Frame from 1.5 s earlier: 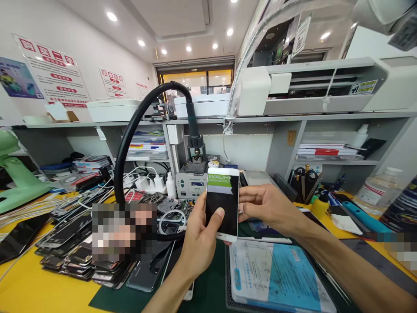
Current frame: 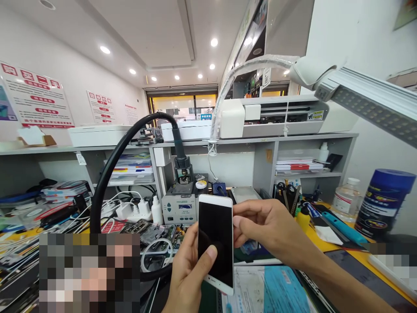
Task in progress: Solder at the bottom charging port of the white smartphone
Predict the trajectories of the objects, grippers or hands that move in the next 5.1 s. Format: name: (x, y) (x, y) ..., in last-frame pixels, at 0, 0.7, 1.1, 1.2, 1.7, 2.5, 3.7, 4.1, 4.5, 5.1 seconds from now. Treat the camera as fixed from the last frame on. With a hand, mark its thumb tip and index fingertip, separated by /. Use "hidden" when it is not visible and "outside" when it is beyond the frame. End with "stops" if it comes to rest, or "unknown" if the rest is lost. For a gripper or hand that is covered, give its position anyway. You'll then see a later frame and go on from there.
white smartphone with gold back: (216, 243) (219, 243) (219, 237) (220, 238) (220, 238) (200, 241) (200, 232) (191, 235) (202, 234) (208, 227)
left hand: (213, 241)/(208, 216) (216, 243)/(210, 217) (215, 242)/(207, 219) (217, 242)/(210, 220) (214, 245)/(209, 220) (209, 244)/(224, 249) (215, 239)/(192, 213) (213, 236)/(188, 214) (218, 239)/(192, 212) (224, 238)/(210, 219)
right hand: (229, 219)/(217, 215) (235, 212)/(223, 220) (241, 218)/(237, 239) (242, 219)/(238, 240) (247, 223)/(250, 249) (221, 214)/(218, 206) (216, 220)/(214, 223) (207, 222)/(208, 238) (212, 237)/(200, 229) (218, 208)/(211, 220)

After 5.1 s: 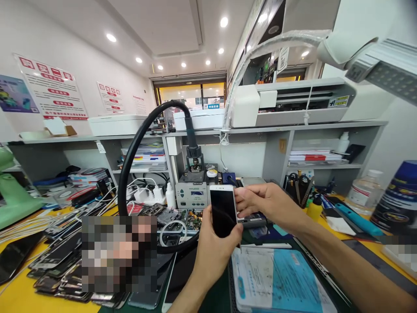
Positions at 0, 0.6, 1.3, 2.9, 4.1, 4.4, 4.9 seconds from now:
white smartphone with gold back: (223, 210) (213, 211) (210, 210) (225, 235) (213, 227) (210, 225) (207, 224)
left hand: (239, 221)/(224, 204) (225, 208)/(217, 215) (215, 204)/(212, 208) (212, 210)/(229, 220) unknown
right hand: (235, 192)/(227, 203) (230, 234)/(224, 244) (223, 231)/(223, 237) (232, 251)/(223, 267) (268, 225)/(265, 217) (264, 222)/(262, 214) (280, 223)/(278, 216)

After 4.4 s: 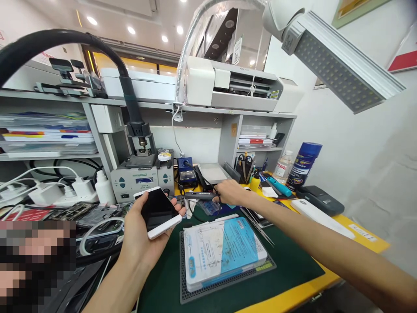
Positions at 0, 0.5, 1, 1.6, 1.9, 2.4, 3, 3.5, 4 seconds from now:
white smartphone with gold back: (158, 211) (154, 210) (156, 211) (165, 211) (168, 212) (187, 224) (190, 232) stops
small thin metal blade: hidden hidden hidden hidden (183, 217) (200, 224) (193, 255) (191, 262) (195, 261)
left hand: (150, 195)/(164, 194) (148, 194)/(162, 193) (151, 195)/(163, 194) (153, 193)/(173, 195) (151, 195)/(176, 196) (192, 207)/(189, 213) (190, 213)/(180, 212) (188, 213)/(178, 208) (189, 214)/(177, 208)
right hand: (217, 199)/(216, 192) (230, 197)/(229, 192) (230, 198)/(230, 194) (228, 183)/(230, 185) (191, 218)/(190, 221) (203, 226)/(202, 228) (200, 253)/(195, 256) (201, 257)/(191, 267) (204, 261)/(198, 267)

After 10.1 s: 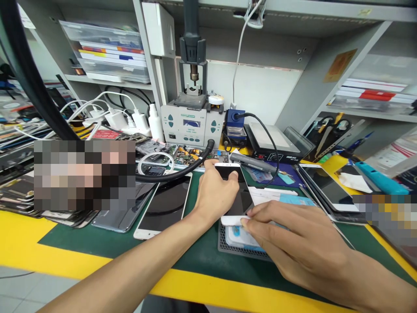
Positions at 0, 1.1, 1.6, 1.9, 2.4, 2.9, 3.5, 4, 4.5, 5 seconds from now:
white smartphone with gold back: (235, 193) (237, 192) (239, 190) (240, 189) (231, 193) (230, 190) (223, 165) (225, 166) (226, 169) (228, 172)
small thin metal blade: (245, 218) hidden hidden hidden (243, 223) (266, 199) (258, 194) (237, 210) (240, 206) (249, 204)

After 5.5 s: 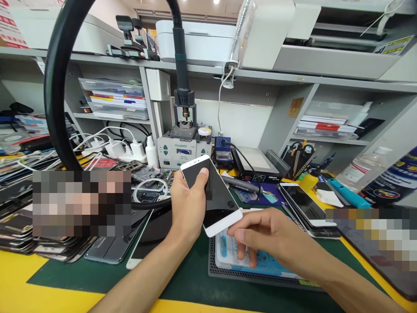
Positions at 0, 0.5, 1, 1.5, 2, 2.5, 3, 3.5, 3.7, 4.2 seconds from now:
white smartphone with gold back: (211, 195) (215, 198) (213, 196) (216, 201) stops
small thin metal blade: (230, 229) (240, 216) (242, 241) (239, 217) (237, 223) (239, 229) (238, 233) (240, 230) stops
left hand: (209, 167)/(200, 171) (212, 174)/(205, 174) (200, 174)/(225, 181) (202, 180)/(227, 185) (202, 183)/(226, 188) (206, 177)/(230, 183) (204, 177)/(235, 188) (200, 177)/(235, 190) stops
right hand: (232, 234)/(228, 242) (236, 220)/(237, 240) (245, 237)/(237, 244) (247, 223)/(231, 215) (248, 228)/(232, 224) (250, 235)/(235, 231) (251, 237)/(236, 236) (261, 256)/(234, 239) (254, 255)/(232, 241) (256, 250)/(235, 239)

